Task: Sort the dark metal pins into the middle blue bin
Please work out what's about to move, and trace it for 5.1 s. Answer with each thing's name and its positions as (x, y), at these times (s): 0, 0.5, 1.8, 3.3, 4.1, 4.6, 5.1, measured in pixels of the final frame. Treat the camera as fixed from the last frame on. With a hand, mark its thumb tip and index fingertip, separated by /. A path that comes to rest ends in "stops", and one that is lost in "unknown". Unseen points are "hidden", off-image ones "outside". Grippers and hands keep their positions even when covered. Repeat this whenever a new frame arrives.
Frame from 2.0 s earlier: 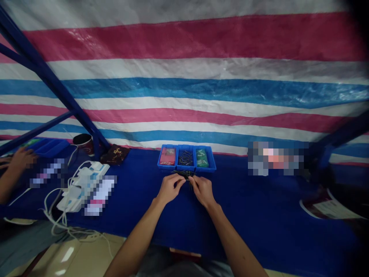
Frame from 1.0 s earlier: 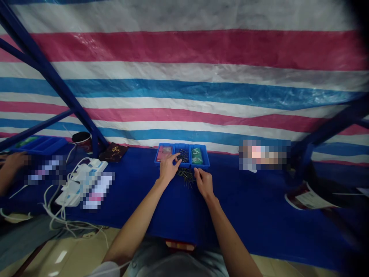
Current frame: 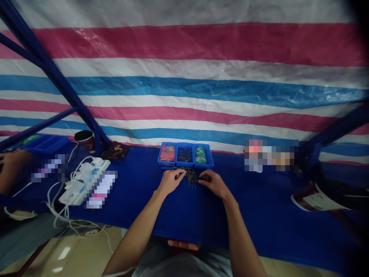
left hand: (184, 173)/(186, 173) (184, 172)/(185, 172) (184, 172)/(185, 172) (187, 175)/(188, 177) (187, 175)/(188, 179) (188, 175)/(190, 180) (188, 176)/(191, 181)
right hand: (199, 180)/(200, 178) (198, 180)/(197, 180) (199, 172)/(198, 174) (192, 175)/(191, 177) (191, 176)/(187, 176) (192, 177)/(188, 179) (191, 176)/(192, 185)

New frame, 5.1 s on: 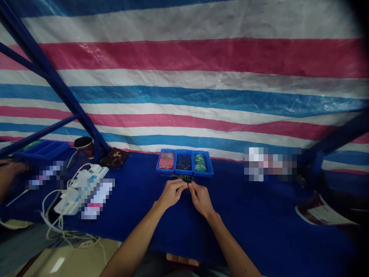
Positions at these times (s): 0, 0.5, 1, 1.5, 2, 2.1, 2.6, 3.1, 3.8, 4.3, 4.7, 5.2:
right hand: (190, 185)/(191, 194) (189, 187)/(187, 184) (190, 185)/(191, 193) (190, 186)/(186, 186) (190, 185)/(192, 194) (189, 186)/(189, 190) (191, 185)/(187, 187) stops

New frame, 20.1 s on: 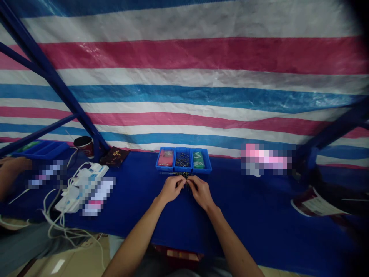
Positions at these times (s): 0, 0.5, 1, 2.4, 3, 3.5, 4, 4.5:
dark metal pin: (186, 180) (186, 181) (188, 181) (174, 174) (176, 174) (184, 179) stops
left hand: (186, 181)/(185, 186) (186, 182)/(186, 187) (187, 181)/(188, 185) (170, 176)/(172, 174) (173, 174)/(173, 175) (181, 179)/(182, 179) stops
right hand: (190, 181)/(186, 181) (191, 181)/(187, 184) (191, 178)/(194, 189) (195, 165)/(193, 166) (190, 178)/(187, 176) (188, 179)/(184, 179) stops

